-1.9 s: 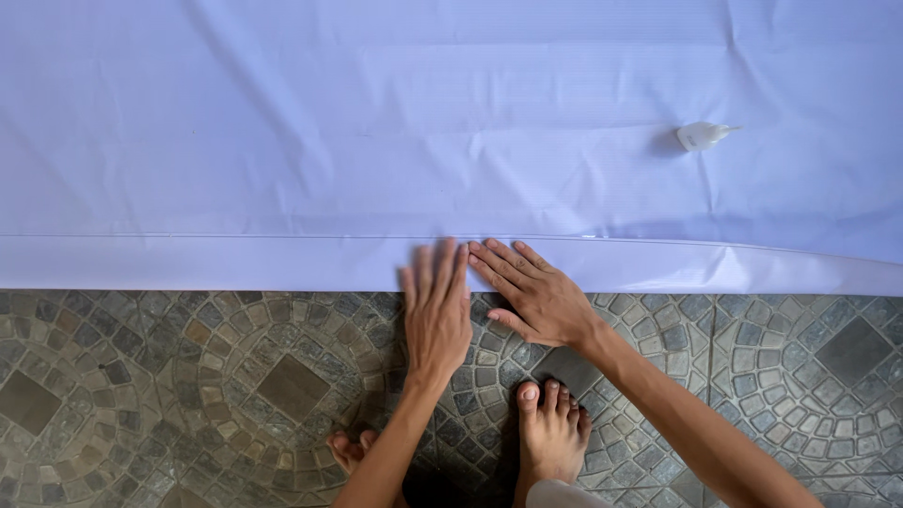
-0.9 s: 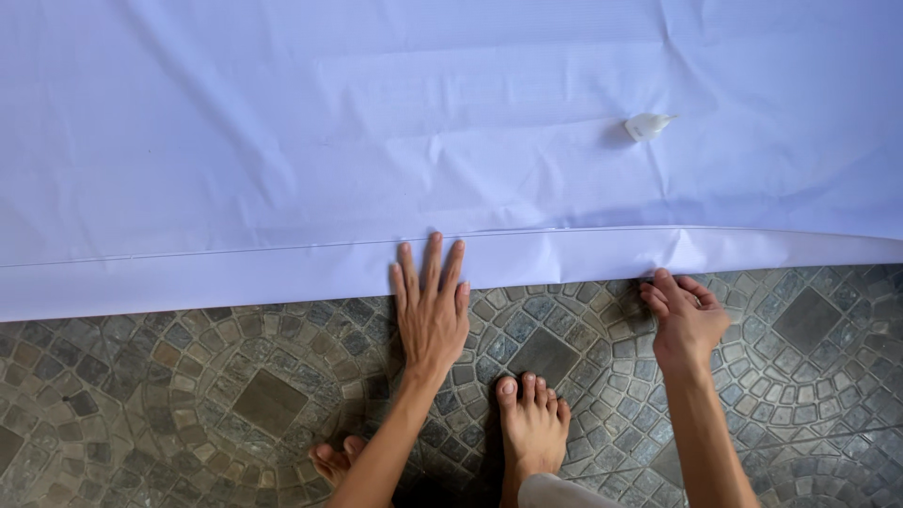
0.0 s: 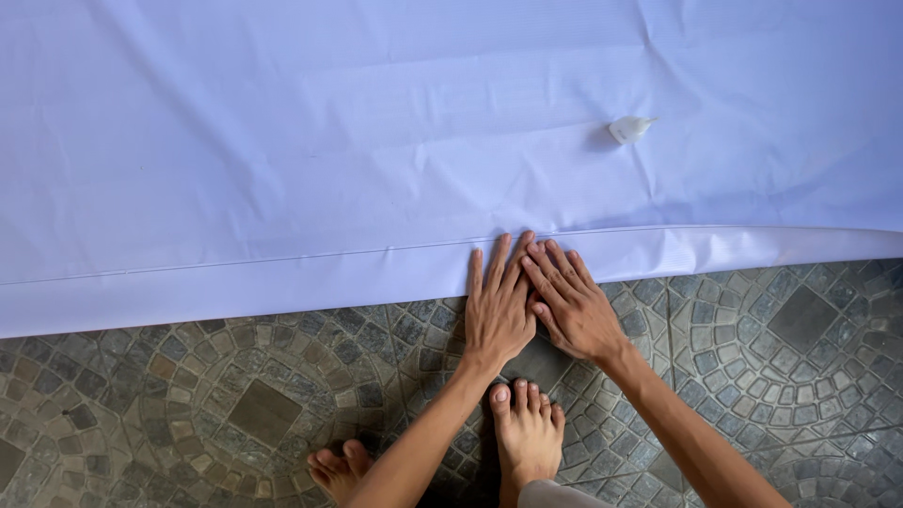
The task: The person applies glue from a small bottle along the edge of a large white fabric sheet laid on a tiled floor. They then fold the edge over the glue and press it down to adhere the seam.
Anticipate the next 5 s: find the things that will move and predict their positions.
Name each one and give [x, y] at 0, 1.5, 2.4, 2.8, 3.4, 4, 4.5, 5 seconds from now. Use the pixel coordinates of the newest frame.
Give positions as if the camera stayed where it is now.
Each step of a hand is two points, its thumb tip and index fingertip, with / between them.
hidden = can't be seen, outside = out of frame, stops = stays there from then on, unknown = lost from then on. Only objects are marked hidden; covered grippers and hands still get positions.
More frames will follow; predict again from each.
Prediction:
left hand: [537, 288]/[538, 244] [562, 313]/[585, 274] [352, 325]/[357, 279] [363, 319]/[370, 278] [365, 321]/[370, 279] [365, 321]/[368, 278] [454, 316]/[461, 270] [305, 308]/[288, 263]
right hand: [534, 299]/[520, 257] [584, 288]/[571, 245] [559, 299]/[557, 247] [487, 311]/[473, 260] [624, 281]/[616, 239] [553, 291]/[554, 240] [550, 286]/[569, 234] [586, 285]/[599, 231]

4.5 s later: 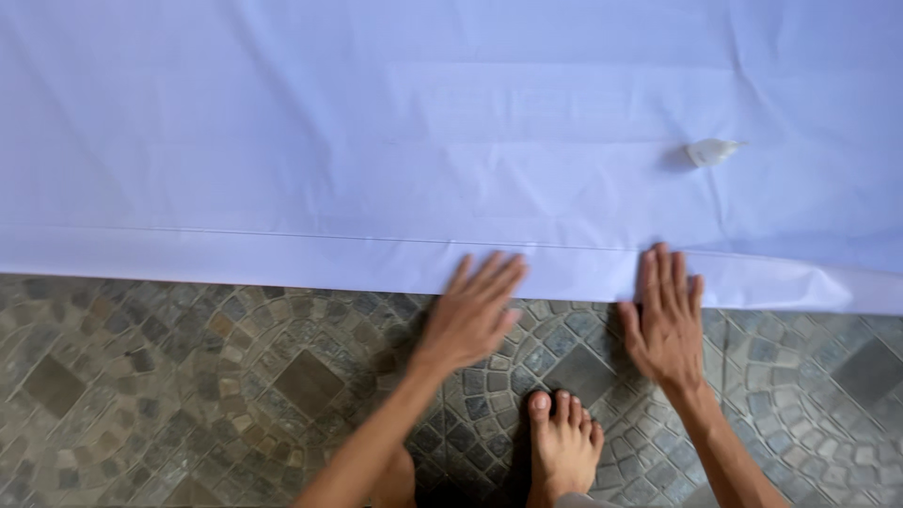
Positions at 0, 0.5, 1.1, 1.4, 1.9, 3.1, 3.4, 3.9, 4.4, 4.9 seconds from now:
small white glue bottle: [710, 151] [710, 151] [710, 151] [710, 151] [710, 151] [724, 152] [685, 191] [548, 237] [621, 246] [599, 260]
left hand: [518, 312]/[530, 269] [377, 282]/[369, 237] [404, 280]/[368, 235] [391, 265]/[365, 211] [522, 312]/[535, 270] [539, 285]/[553, 248] [535, 292]/[546, 257] [527, 319]/[538, 280] [358, 264]/[335, 230] [369, 263]/[362, 221]
right hand: [617, 298]/[645, 249] [658, 302]/[678, 249] [547, 301]/[563, 247] [557, 298]/[571, 245] [529, 317]/[540, 265] [685, 165]/[738, 151] [661, 195]/[679, 198] [550, 242]/[548, 228] [608, 252]/[625, 250] [590, 269]/[606, 253]

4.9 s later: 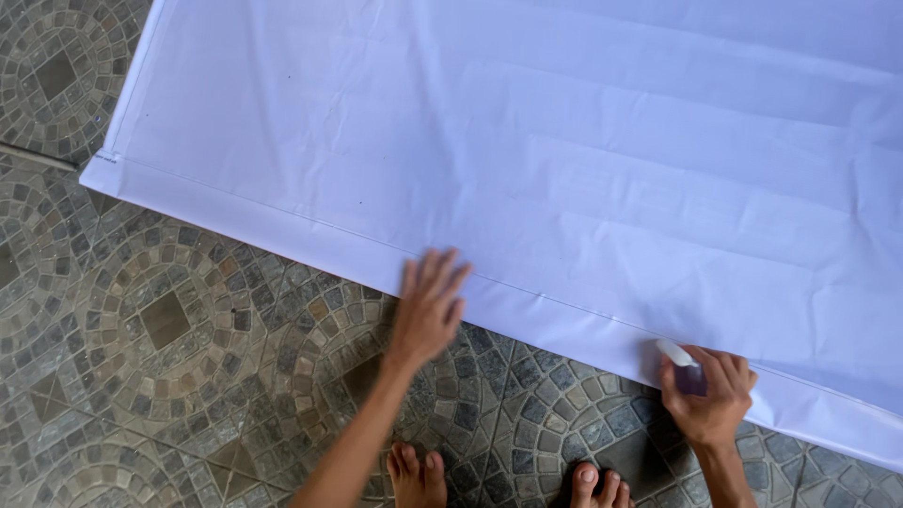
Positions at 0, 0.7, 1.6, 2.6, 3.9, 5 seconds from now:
small white glue bottle: [676, 354] [694, 294] stops
left hand: [466, 297]/[471, 259] [650, 322]/[659, 287] [602, 363]/[621, 320] [514, 333]/[524, 287] [430, 294]/[452, 256] [452, 310]/[459, 269]
right hand: [665, 361]/[684, 349] [676, 299]/[705, 285] [660, 393]/[675, 343] [622, 386]/[678, 344] stops

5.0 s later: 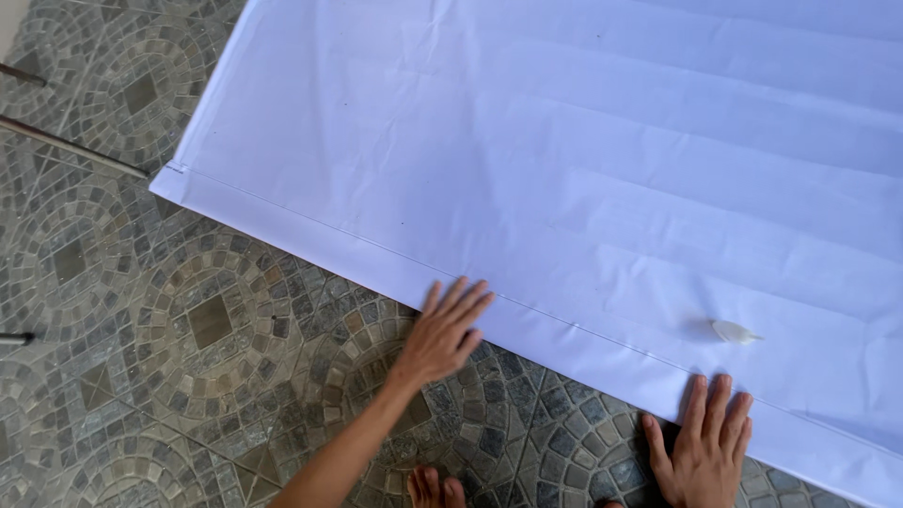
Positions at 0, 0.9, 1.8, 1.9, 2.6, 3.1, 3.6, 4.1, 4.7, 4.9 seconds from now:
small white glue bottle: [732, 332] [732, 332] outside outside [886, 392] [877, 388] [876, 388] outside outside [902, 413]
left hand: [483, 330]/[492, 290] [689, 367]/[692, 324] [780, 419]/[805, 382] [794, 413]/[818, 383] [838, 393]/[841, 365] [813, 389]/[820, 361] [815, 387]/[818, 361] [866, 400]/[862, 375] [855, 396]/[855, 371] [834, 387]/[840, 365]
right hand: [646, 423]/[707, 378] [771, 435]/[837, 415] [890, 421]/outside outside [866, 394]/[872, 380] [854, 388]/[871, 374] [852, 388]/[870, 374] [883, 411]/[902, 396] [891, 409]/[899, 399] [879, 411]/[894, 400]

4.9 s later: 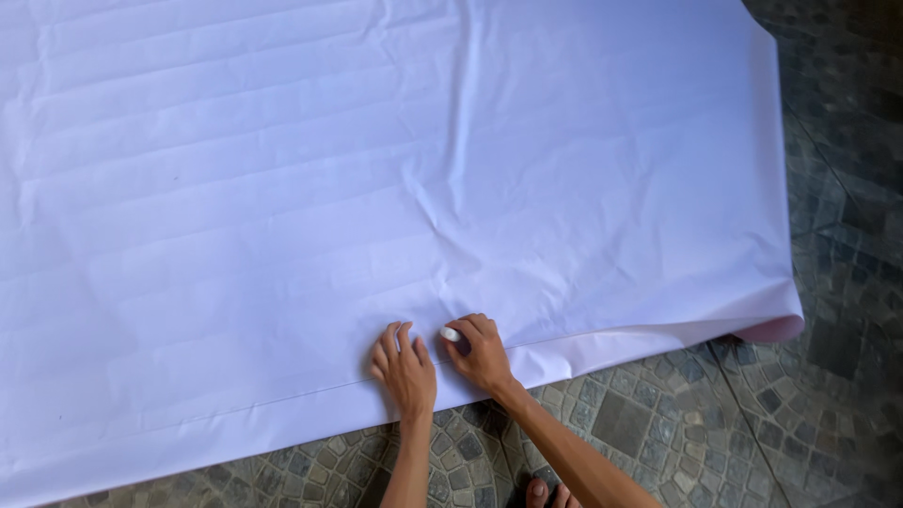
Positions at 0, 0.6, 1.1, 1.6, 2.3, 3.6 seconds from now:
small white glue bottle: [450, 334] [454, 327] [453, 328] [460, 327] [523, 303] [556, 270]
left hand: [418, 341]/[411, 325] [429, 331]/[431, 326] [427, 326]/[427, 329] [443, 325]/[436, 330] [457, 326]/[444, 323] [552, 310]/[543, 297]
right hand: [448, 339]/[447, 328] [452, 333]/[458, 323] [453, 333]/[460, 323] [457, 332]/[462, 324] [512, 310]/[515, 302] [543, 281]/[546, 271]

